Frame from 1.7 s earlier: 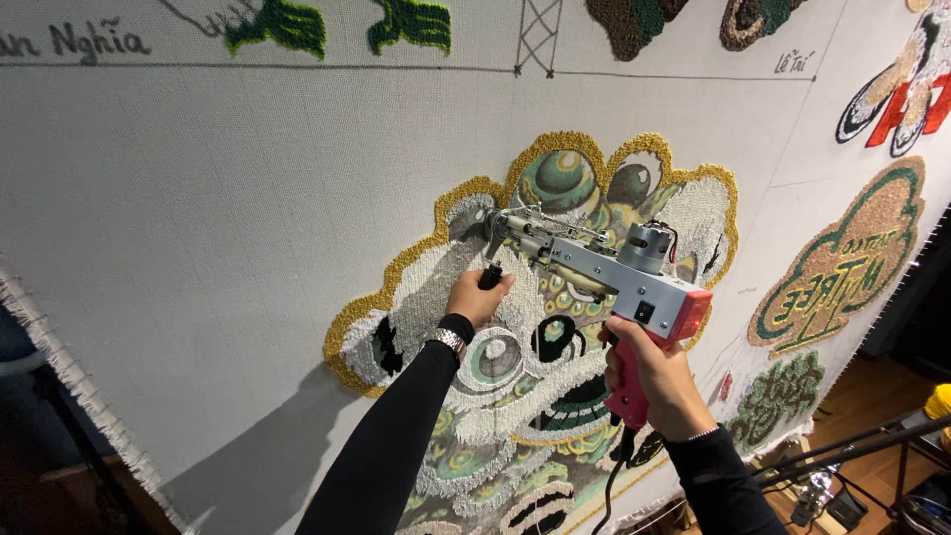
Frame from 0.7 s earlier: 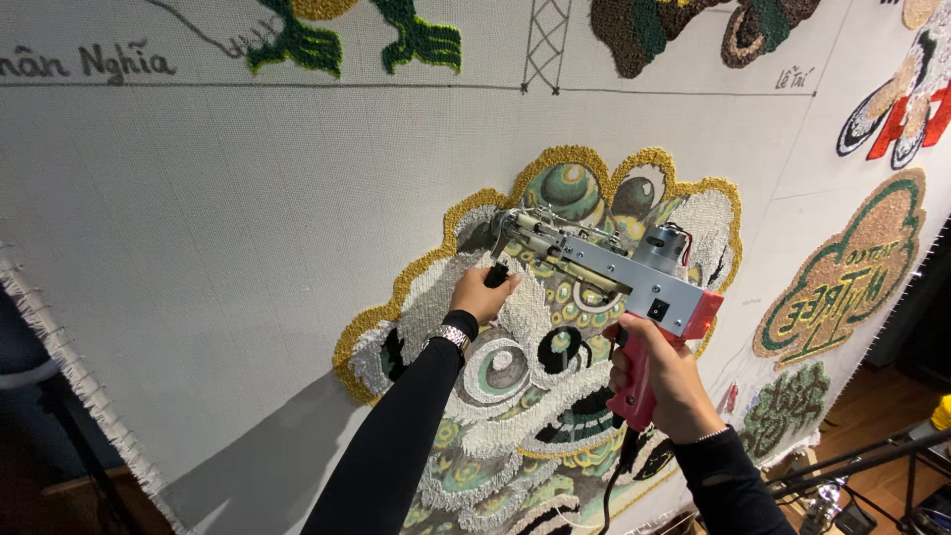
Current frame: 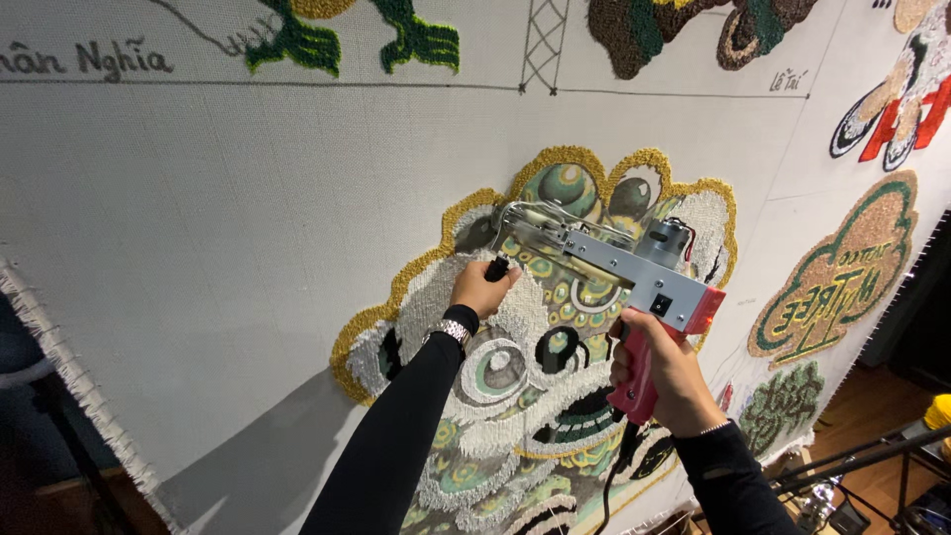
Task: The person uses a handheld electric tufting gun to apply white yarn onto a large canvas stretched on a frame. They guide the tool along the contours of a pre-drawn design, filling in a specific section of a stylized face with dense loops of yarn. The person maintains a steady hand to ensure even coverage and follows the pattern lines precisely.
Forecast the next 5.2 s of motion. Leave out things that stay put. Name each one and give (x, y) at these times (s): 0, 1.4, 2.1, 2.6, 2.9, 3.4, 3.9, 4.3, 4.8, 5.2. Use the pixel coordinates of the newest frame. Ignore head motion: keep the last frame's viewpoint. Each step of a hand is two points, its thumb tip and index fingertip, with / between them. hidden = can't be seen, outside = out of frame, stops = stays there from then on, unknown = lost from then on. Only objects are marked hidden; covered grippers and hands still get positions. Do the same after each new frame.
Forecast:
pink and silver tufting gun: (629, 273) (673, 314) (661, 312) (657, 307) (645, 302) (620, 289) (626, 281) (627, 279) stops
left hand: (519, 271)/(503, 290) (567, 319)/(576, 323) (562, 330)/(565, 336) (559, 328)/(561, 336) (552, 321)/(552, 330) (530, 299)/(524, 313) (526, 285)/(521, 305) (528, 284)/(521, 305) (529, 278)/(521, 298) (528, 276)/(521, 294)
right hand: (628, 315)/(617, 332) (707, 372)/(666, 373) (694, 367)/(655, 372) (687, 359)/(650, 366) (668, 350)/(638, 357) (626, 338)/(615, 349) (631, 327)/(623, 340) (635, 326)/(630, 338) (637, 323)/(628, 335) (635, 324)/(624, 341)

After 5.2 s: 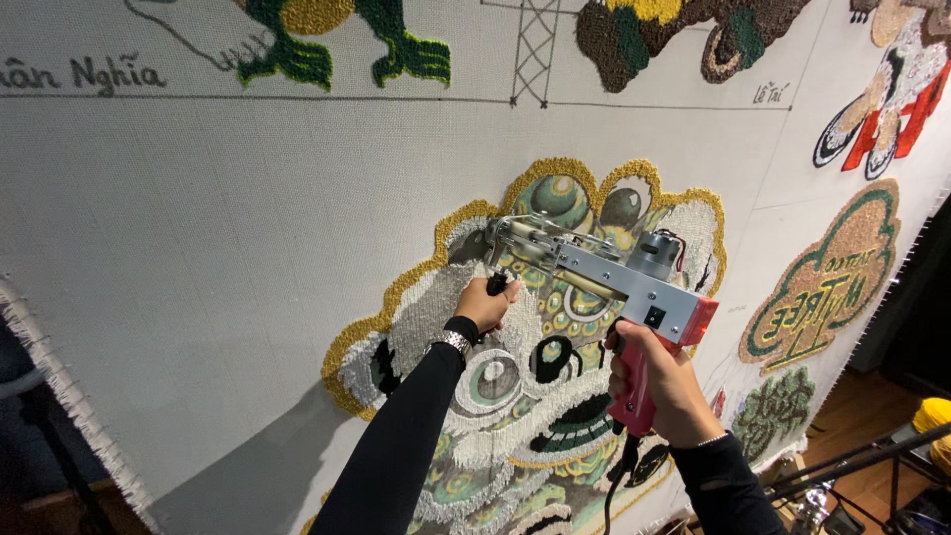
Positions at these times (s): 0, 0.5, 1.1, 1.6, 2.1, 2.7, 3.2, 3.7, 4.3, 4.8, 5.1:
pink and silver tufting gun: (618, 279) (649, 298) (669, 318) (656, 321) (642, 311) (611, 296) (612, 288) (614, 281) (613, 282) (604, 284) (607, 287)
left hand: (519, 281)/(512, 299) (557, 299)/(555, 291) (570, 320)/(573, 324) (561, 337)/(560, 345) (557, 328)/(552, 329) (522, 298)/(517, 312) (518, 286)/(506, 310) (519, 280)/(507, 305) stops
right hand: (621, 326)/(611, 343) (676, 349)/(640, 355) (704, 375)/(660, 376) (688, 372)/(648, 379) (674, 361)/(640, 371) (616, 341)/(614, 354) (616, 331)/(607, 346) (620, 329)/(607, 342) (621, 331)/(611, 343) (609, 333)/(621, 365) (612, 333)/(625, 367)

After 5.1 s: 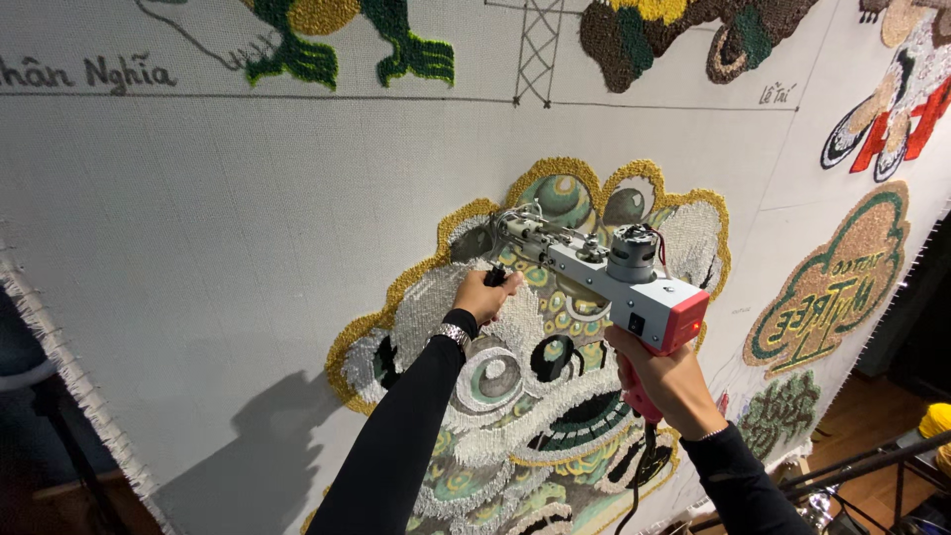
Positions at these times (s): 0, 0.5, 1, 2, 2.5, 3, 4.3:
pink and silver tufting gun: (609, 285) (656, 297) (675, 309) (654, 316) (641, 307) (615, 294) (620, 283)
left hand: (521, 275)/(512, 296) (566, 293)/(568, 289) (575, 312)/(576, 318) (562, 331)/(559, 340) (556, 323)/(554, 327) (526, 298)/(523, 306) (526, 283)/(518, 299)
right hand: (612, 331)/(625, 366) (682, 356)/(647, 351) (707, 369)/(665, 365) (682, 368)/(645, 372) (670, 356)/(641, 364) (618, 341)/(612, 353) (623, 330)/(616, 345)

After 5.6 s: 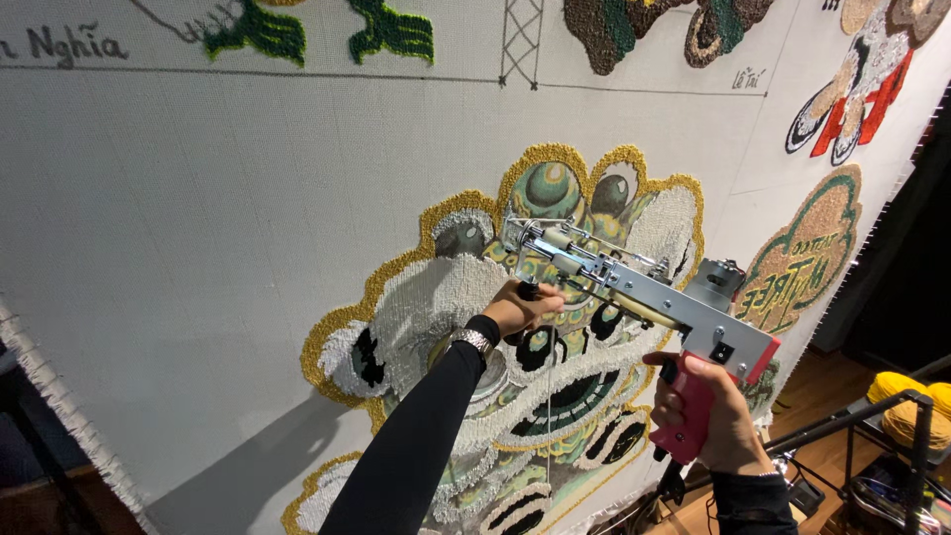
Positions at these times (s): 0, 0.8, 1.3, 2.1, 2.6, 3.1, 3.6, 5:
pink and silver tufting gun: (657, 299) (638, 304) (627, 294) (600, 280) (598, 274) (594, 278) (583, 282) (662, 303)
left hand: (560, 301)/(562, 300) (548, 312)/(552, 319) (539, 310)/(543, 316) (521, 285)/(519, 294) (513, 271)/(516, 284) (514, 271)/(516, 279) (505, 268)/(508, 272) (562, 306)/(572, 313)
right hand: (692, 362)/(645, 360) (669, 357)/(629, 362) (655, 345)/(622, 353) (608, 327)/(592, 334) (603, 321)/(595, 335) (599, 327)/(598, 343) (588, 334)/(596, 336) (694, 359)/(657, 356)

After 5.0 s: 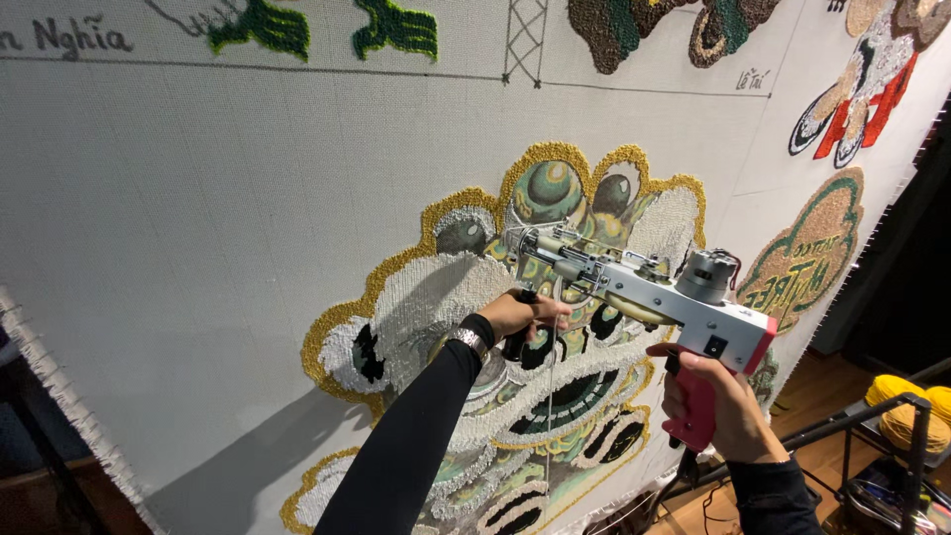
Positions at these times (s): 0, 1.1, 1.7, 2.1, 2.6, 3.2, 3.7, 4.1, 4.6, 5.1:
pink and silver tufting gun: (657, 300) (637, 294) (610, 287) (592, 290) (591, 287) (586, 286) (582, 287) (589, 290) (664, 296) (680, 280)
left hand: (559, 303)/(569, 310) (541, 320)/(541, 325) (530, 291)/(525, 298) (510, 283)/(506, 293) (505, 278)/(500, 293) (507, 276)/(508, 286) (503, 276)/(505, 286) (513, 275)/(511, 282) (576, 297)/(561, 301) (567, 283)/(576, 286)
right hand: (688, 356)/(651, 353) (665, 347)/(637, 350) (619, 337)/(605, 343) (591, 334)/(582, 347) (588, 325)/(585, 343) (589, 335)/(585, 345) (586, 336)/(577, 342) (589, 336)/(588, 349) (697, 347)/(659, 345) (722, 334)/(670, 335)

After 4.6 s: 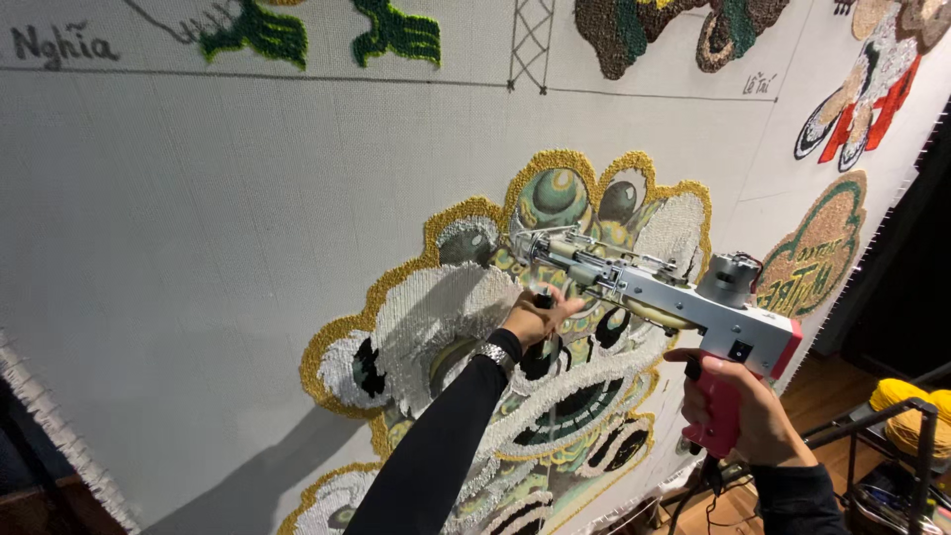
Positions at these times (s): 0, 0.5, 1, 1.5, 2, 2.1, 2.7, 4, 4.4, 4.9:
pink and silver tufting gun: (672, 303) (690, 288) (521, 355) (470, 394) (467, 401) (457, 398) (447, 404) (656, 404) (678, 425) (691, 462)
left hand: (581, 303)/(565, 307) (573, 291)/(581, 293) (456, 408)/(467, 412) (401, 447)/(403, 452) (401, 465)/(401, 465) (396, 464)/(397, 460) (393, 472)/(405, 468) (573, 424)/(560, 413) (585, 439)/(590, 433) (585, 470)/(599, 458)
right hand: (709, 358)/(669, 355) (734, 344)/(679, 345) (569, 284)/(577, 244) (468, 286)/(500, 232) (470, 278)/(501, 226) (474, 277)/(498, 223) (481, 282)/(492, 221) (717, 432)/(682, 441) (742, 467)/(706, 477) (748, 510)/(726, 513)

